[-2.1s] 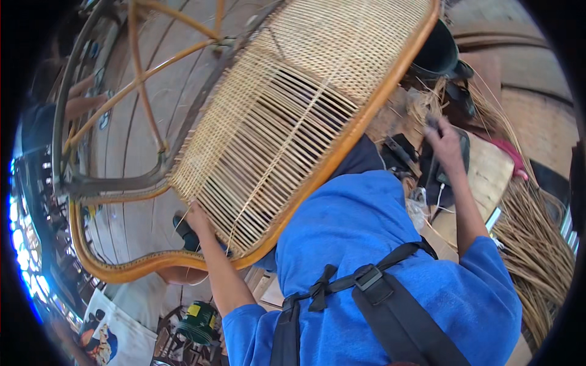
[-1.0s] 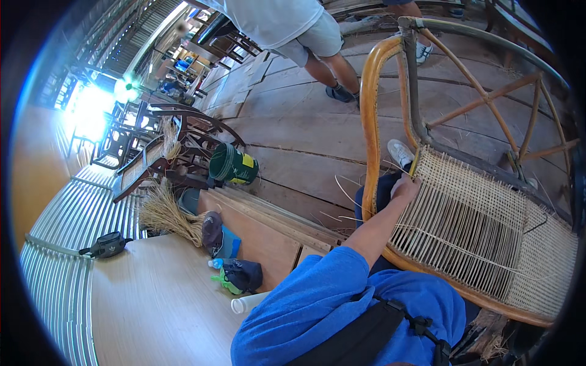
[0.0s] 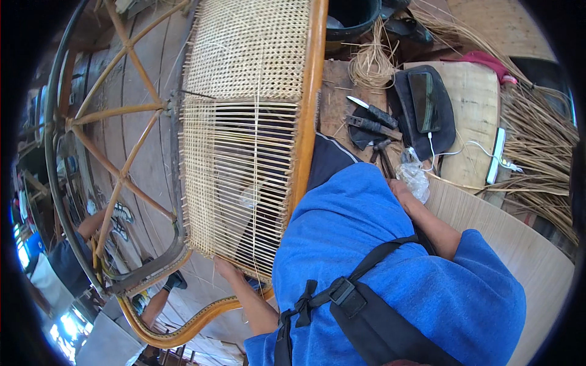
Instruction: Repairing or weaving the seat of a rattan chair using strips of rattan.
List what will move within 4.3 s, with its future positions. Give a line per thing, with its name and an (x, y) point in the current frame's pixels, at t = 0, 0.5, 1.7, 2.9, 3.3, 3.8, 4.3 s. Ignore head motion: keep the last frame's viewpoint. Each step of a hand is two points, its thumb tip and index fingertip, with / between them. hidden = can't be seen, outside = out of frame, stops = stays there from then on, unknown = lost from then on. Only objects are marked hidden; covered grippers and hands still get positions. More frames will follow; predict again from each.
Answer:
rattan chair with woven cane panel: (236, 146) (242, 144) (234, 153) (242, 210) (236, 231) (232, 227) (229, 225)
large black-handled scissors: (384, 159) (384, 159) (386, 166) hidden (373, 196) (244, 266) (244, 278)
left hand: (214, 255)/(222, 247) (219, 252)/(226, 244) (218, 259)/(223, 249) (218, 275)/(226, 273) (217, 292)/(221, 290) (217, 288)/(218, 287) (216, 286)/(218, 286)
right hand: (380, 191)/(380, 188) (388, 203)/(392, 204) (387, 195)/(392, 196) (395, 200)/(395, 196) (345, 219)/(336, 195) (219, 274)/(233, 276) (221, 287)/(235, 286)

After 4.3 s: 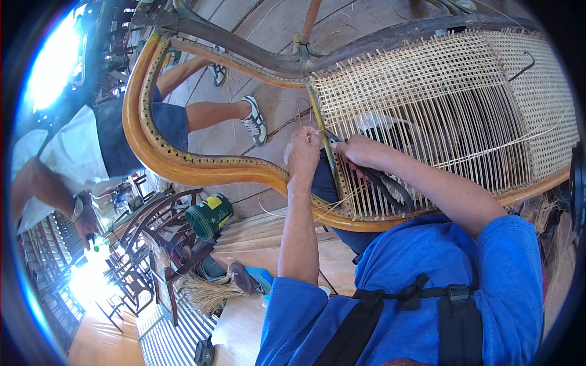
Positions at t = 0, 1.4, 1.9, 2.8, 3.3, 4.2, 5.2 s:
rattan chair with woven cane panel: (435, 124) (453, 149) (453, 149) (466, 100) (471, 96) (465, 105) (424, 139)
large black-handled scissors: (368, 171) (501, 224) (494, 234) (496, 244) (496, 244) (496, 244) hidden
small white-tipped rattan stick: hidden hidden hidden hidden (551, 185) hidden (314, 167)
left hand: (315, 133)/(312, 134) (312, 136)/(305, 132) (505, 178)/(508, 171) (350, 120)/(362, 128) (349, 117)/(360, 129) (347, 123)/(354, 129) (322, 167)/(330, 156)
right hand: (333, 146)/(350, 165) (493, 237)/(496, 238) (507, 235)/(508, 234) (560, 188)/(560, 184) (553, 190)/(553, 188) (551, 191)/(547, 184) (330, 165)/(327, 164)

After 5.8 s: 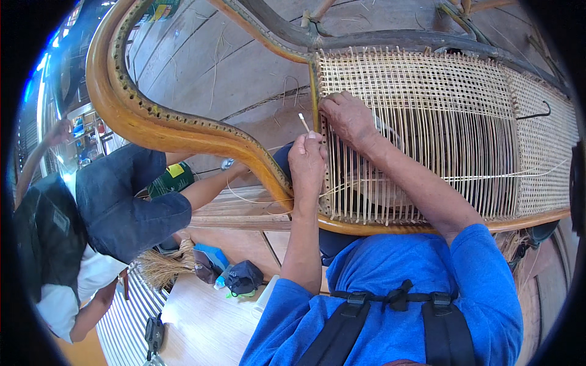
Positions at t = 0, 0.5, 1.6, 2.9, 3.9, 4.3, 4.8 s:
rattan chair with woven cane panel: (435, 133) (440, 126) (419, 135) (436, 149) (470, 112) (456, 137) (443, 126)
small white-tipped rattan stick: (305, 124) (323, 111) (293, 129) (327, 144) (536, 228) hidden hidden
left hand: (314, 134)/(323, 139) (328, 123)/(334, 126) (302, 140)/(310, 141) (347, 166)/(356, 152) (383, 124)/(380, 124) (338, 118)/(349, 122) (328, 101)/(334, 111)
right hand: (329, 114)/(324, 107) (333, 103)/(331, 96) (329, 114)/(320, 107) (380, 149)/(373, 139) (533, 231)/(528, 234) (524, 241)/(519, 239) (351, 103)/(352, 101)

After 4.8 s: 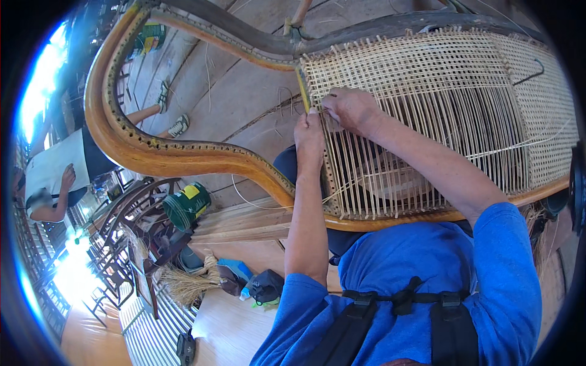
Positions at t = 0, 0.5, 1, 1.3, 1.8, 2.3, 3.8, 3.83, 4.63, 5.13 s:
rattan chair with woven cane panel: (430, 114) (417, 114) (431, 116) (438, 112) (438, 123) (448, 115) (407, 91) (406, 91) (459, 113) (458, 105)
black-handled knife: hidden hidden hidden hidden (524, 226) (517, 217) (352, 140) (353, 141) (518, 229) (509, 225)
left hand: (313, 111)/(322, 119) (311, 109)/(313, 119) (316, 115)/(317, 115) (316, 112)/(311, 114) (327, 103)/(322, 106) (339, 107)/(336, 107) (307, 106)/(309, 121) (308, 106)/(310, 121) (351, 104)/(352, 110) (358, 113)/(360, 113)
right hand: (333, 109)/(334, 107) (329, 115)/(326, 112) (494, 70)/(492, 64) (549, 158)/(547, 152) (558, 176)/(555, 171) (510, 229)/(516, 226) (345, 94)/(352, 98) (345, 96)/(352, 100) (524, 247)/(528, 241) (523, 242)/(522, 242)

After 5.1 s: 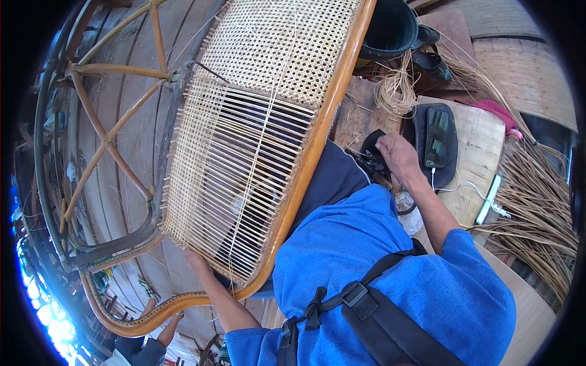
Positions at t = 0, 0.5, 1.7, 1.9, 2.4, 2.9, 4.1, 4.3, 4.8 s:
rattan chair with woven cane panel: (236, 156) (235, 151) (230, 193) (229, 191) (225, 198) (214, 227) (229, 219) (224, 209) (220, 177)
left hand: (187, 245)/(195, 238) (192, 243)/(203, 237) (181, 266)/(193, 264) (183, 267)/(194, 265) (188, 273)/(195, 269) (183, 286)/(182, 284) (198, 278)/(196, 278) (193, 273)/(190, 272) (179, 254)/(174, 251)
right hand: (379, 146)/(382, 146) (390, 121)/(388, 118) (391, 215)/(393, 211) (389, 217)/(391, 212) (215, 253)/(210, 250) (180, 278)/(176, 279) (192, 284)/(193, 281) (190, 279)/(191, 276) (174, 261)/(174, 259)

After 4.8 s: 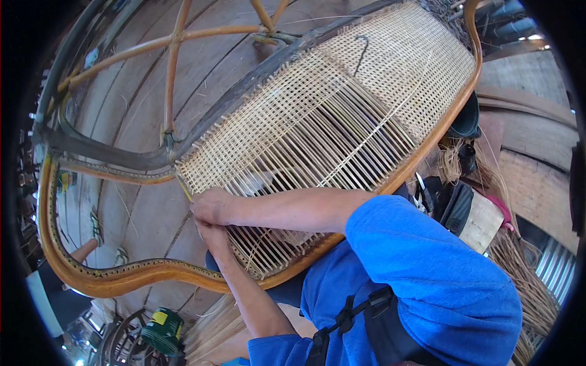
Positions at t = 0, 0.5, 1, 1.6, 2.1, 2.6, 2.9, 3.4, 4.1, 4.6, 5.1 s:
rattan chair with woven cane panel: (307, 151) (302, 155) (313, 154) (299, 166) (299, 166) (299, 166) (299, 166) (318, 163) (369, 109) (378, 63) (318, 85)
long doubled rattan strip: (341, 165) (341, 165) (341, 165) (325, 195) (317, 195) (322, 192) (316, 203) (329, 195) (389, 140) stops
left hand: (215, 208)/(206, 201) (210, 224)/(215, 217) (214, 217)/(215, 215) (243, 274)/(234, 272) (202, 261)/(201, 264) (225, 262)/(222, 265) (204, 271)/(201, 273) (224, 251)/(209, 240) (363, 241)/(382, 207) (361, 180)/(367, 135) (296, 214)/(302, 160)
right hand: (203, 213)/(201, 210) (382, 145)/(378, 136) (454, 118)/(448, 116) (404, 122)/(402, 116) (397, 124)/(397, 120) (410, 127)/(410, 126) (406, 138)/(412, 136) (455, 115)/(454, 107) (495, 142)/(492, 141) (420, 86)/(415, 84) (375, 82)/(370, 75)

